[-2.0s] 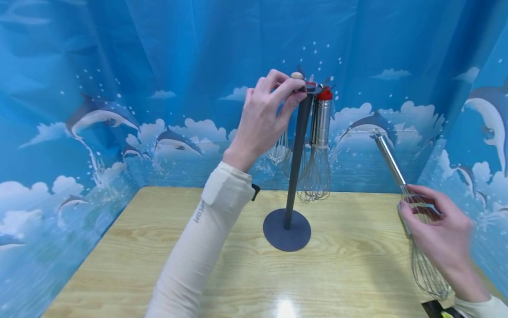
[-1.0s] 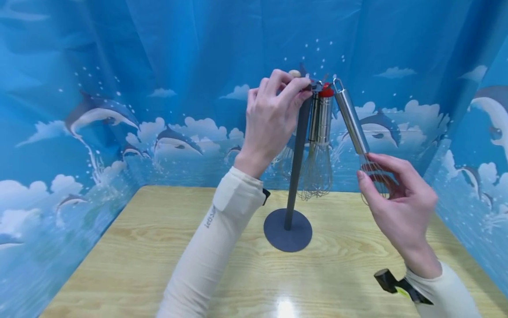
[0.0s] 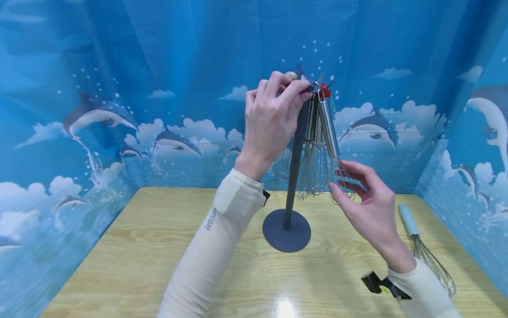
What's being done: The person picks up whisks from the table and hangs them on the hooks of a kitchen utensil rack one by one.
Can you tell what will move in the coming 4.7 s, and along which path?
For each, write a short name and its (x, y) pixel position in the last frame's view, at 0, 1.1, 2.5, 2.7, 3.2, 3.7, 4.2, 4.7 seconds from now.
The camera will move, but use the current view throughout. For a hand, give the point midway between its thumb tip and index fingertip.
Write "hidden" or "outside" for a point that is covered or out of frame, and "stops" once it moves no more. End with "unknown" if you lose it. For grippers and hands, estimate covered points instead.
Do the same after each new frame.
whisk with light blue handle: (416, 238) (416, 238) (416, 239) (416, 239) (416, 238) (413, 235) (415, 212) (409, 182)
left hand: (310, 89) (309, 91) (293, 86) (293, 86) (293, 88) (295, 88) (297, 89) (301, 89)
right hand: (336, 175) (362, 216) (414, 256) (413, 256) (411, 255) (413, 246) (417, 227) (413, 208)

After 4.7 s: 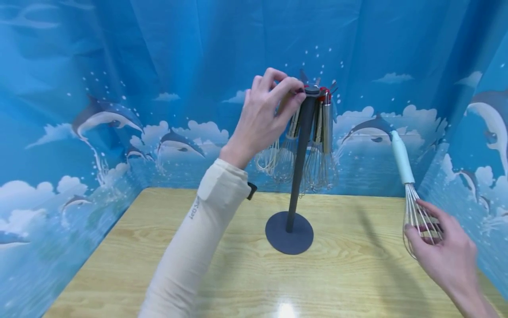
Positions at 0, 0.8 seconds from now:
whisk with light blue handle: (409, 184) (405, 161)
left hand: (304, 93) (318, 87)
right hand: (414, 210) (409, 198)

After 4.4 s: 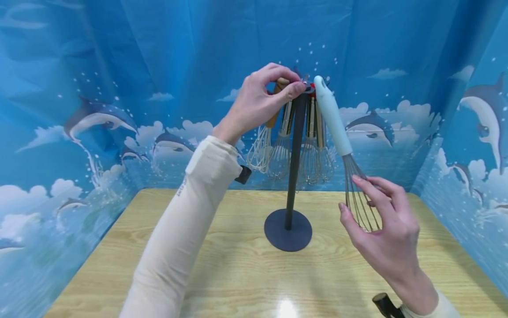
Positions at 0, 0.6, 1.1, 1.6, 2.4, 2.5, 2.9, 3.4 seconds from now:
whisk with light blue handle: (347, 155) (347, 156) (353, 155) (345, 158) (372, 145) (371, 145) (360, 150) (327, 160)
right hand: (350, 192) (348, 191) (355, 190) (342, 194) (385, 184) (385, 185) (363, 186) (323, 191)

